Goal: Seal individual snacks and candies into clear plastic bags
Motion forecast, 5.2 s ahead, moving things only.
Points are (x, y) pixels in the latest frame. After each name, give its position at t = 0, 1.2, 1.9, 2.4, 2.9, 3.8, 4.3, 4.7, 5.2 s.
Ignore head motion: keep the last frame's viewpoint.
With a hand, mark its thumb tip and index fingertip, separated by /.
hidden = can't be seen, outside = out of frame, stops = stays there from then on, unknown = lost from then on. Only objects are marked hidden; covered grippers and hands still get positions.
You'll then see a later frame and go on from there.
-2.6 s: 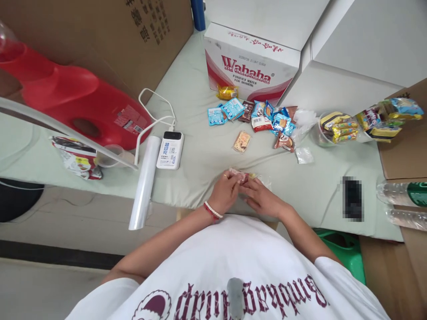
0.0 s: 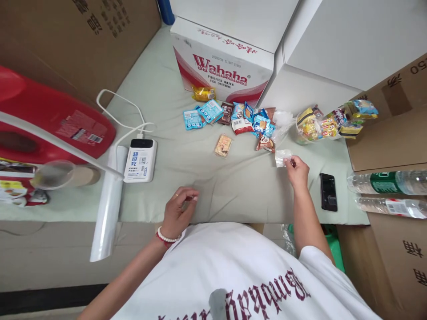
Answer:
clear plastic bag: (283, 158) (239, 169) (243, 181) (240, 190) (239, 187) (221, 176) (235, 179) (231, 176) (235, 183)
left hand: (196, 196)/(199, 196) (213, 171)/(218, 159) (241, 188)/(238, 184) (238, 180)/(235, 184) (240, 180)/(237, 183) (227, 185)/(223, 181) (210, 170)/(209, 175) (232, 184)/(224, 185) (221, 168)/(216, 169)
right hand: (283, 158)/(284, 160) (248, 180)/(245, 181) (246, 171)/(239, 173) (248, 173)/(243, 171) (248, 173)/(244, 170) (223, 183)/(224, 186) (245, 170)/(247, 175) (247, 164)/(248, 169) (238, 179)/(239, 175)

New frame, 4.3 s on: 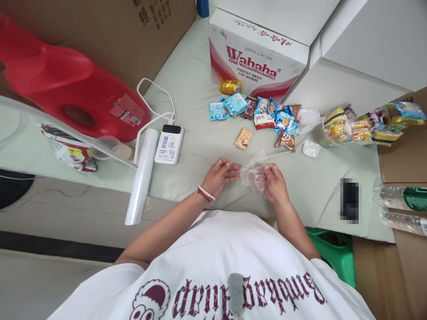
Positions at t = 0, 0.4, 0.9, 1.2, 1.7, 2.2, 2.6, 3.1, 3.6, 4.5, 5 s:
clear plastic bag: (254, 172) (250, 168) (253, 177) (249, 180) (260, 174) (261, 167) (260, 169) (253, 174) (260, 180) (245, 178) (245, 178)
clear plastic bag: (311, 148) (311, 148) (311, 148) (311, 148) (311, 148) (311, 148) (311, 148) (311, 148) (311, 148) (306, 137) (309, 143)
left hand: (232, 160)/(229, 165) (251, 176)/(242, 176) (242, 160)/(236, 161) (239, 169)/(233, 180) (240, 189)/(241, 191) (242, 187)/(240, 191) (242, 191)/(238, 192) (234, 192)/(229, 195) (263, 185)/(266, 183) (232, 185)/(232, 169) (231, 181)/(233, 166)
right hand: (265, 164)/(265, 170) (268, 159)/(267, 164) (257, 172)/(257, 169) (260, 174)/(260, 176) (265, 174)/(267, 176) (247, 199)/(249, 194) (249, 197)/(247, 200) (262, 186)/(260, 189) (283, 197)/(280, 200) (305, 141)/(309, 136) (289, 160)/(287, 155)

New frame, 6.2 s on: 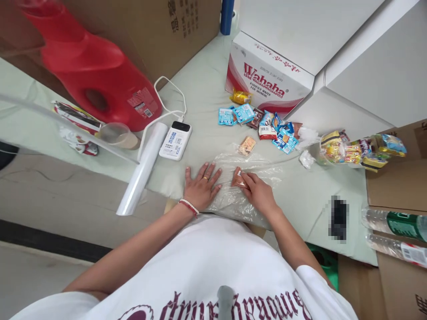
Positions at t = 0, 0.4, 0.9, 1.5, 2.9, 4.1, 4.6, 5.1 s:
clear plastic bag: (243, 185) (245, 186) (248, 178) (246, 175) (243, 171) (355, 147) (345, 150) (345, 150)
clear plastic bag: (306, 159) (306, 159) (306, 159) (306, 159) (306, 159) (306, 159) (306, 159) (291, 158)
brown snack packet: (239, 179) (245, 181) (244, 181) (244, 181) (244, 176) (355, 148) (345, 150) (345, 150)
left hand: (221, 184)/(224, 170) (213, 211)/(223, 195) (219, 172)/(217, 176) (225, 163)/(220, 152) (244, 189)/(248, 190) (218, 184)/(223, 183) (218, 183)/(223, 182) (225, 180)/(227, 181)
right hand: (244, 188)/(242, 174) (249, 203)/(250, 187) (271, 196)/(266, 196) (253, 162)/(250, 162) (251, 174)/(245, 173) (361, 151)/(359, 146) (356, 160)/(359, 153) (300, 159)/(297, 160)

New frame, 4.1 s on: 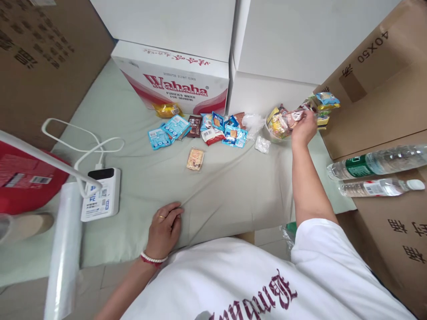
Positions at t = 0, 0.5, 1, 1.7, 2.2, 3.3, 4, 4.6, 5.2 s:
clear plastic bag: (294, 117) (284, 125) stops
clear plastic bag: (262, 145) (262, 145) (244, 153) (204, 202) (205, 191) (198, 188) (217, 194) (195, 186) (200, 190)
brown snack packet: (294, 118) (284, 126) stops
left hand: (177, 217)/(183, 213) (177, 216)/(182, 211) (176, 214)/(182, 211) (183, 194)/(188, 194) (190, 194)/(189, 199) (174, 201)/(171, 202) (177, 177)/(187, 183) (201, 185)/(209, 188) (161, 185)/(164, 193)
right hand: (301, 118)/(299, 114) (300, 129)/(300, 121) (251, 151)/(251, 151) (229, 195)/(226, 193) (209, 196)/(212, 193) (221, 189)/(219, 192) (231, 174)/(229, 178) (217, 179)/(215, 177) (236, 165)/(238, 170)

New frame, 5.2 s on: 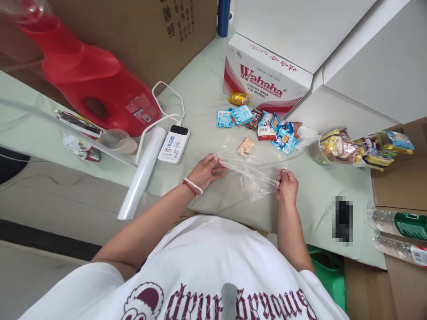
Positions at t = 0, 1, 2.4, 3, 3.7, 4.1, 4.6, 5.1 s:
clear plastic bag: (249, 173) (257, 175) (245, 185) (245, 185) (245, 185) (245, 185) (245, 185) (247, 182)
pale orange cracker packet: (246, 147) (246, 147) (250, 140) (254, 187) (248, 177) (252, 175) (242, 181) (245, 184)
left hand: (224, 156)/(219, 163) (233, 183)/(227, 189) (219, 189)/(227, 171) (219, 186)/(227, 167) (212, 187)/(227, 172) (220, 185)/(226, 179) (212, 183)/(222, 173) (214, 189)/(218, 192)
right hand: (283, 166)/(281, 172) (286, 175)/(282, 178) (256, 143)/(252, 136) (264, 170)/(264, 177) (254, 179)/(252, 170) (253, 182)/(255, 168) (246, 188)/(246, 175) (265, 208)/(259, 208)

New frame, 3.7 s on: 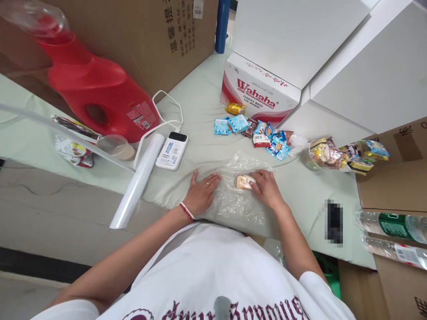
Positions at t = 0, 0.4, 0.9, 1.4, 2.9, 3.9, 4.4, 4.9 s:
clear plastic bag: (242, 189) (242, 189) (242, 189) (245, 187) (253, 186) (249, 177) hidden hidden
left hand: (210, 193)/(224, 178) (217, 191)/(223, 184) (210, 189)/(220, 179) (212, 195)/(216, 198) (244, 183)/(245, 187) (232, 179)/(228, 174) (209, 189)/(212, 183) (209, 189)/(214, 185)
right hand: (251, 184)/(249, 176) (249, 188)/(251, 174) (244, 193)/(243, 181) (262, 212)/(257, 213) (258, 191)/(257, 184) (251, 184)/(248, 178) unknown

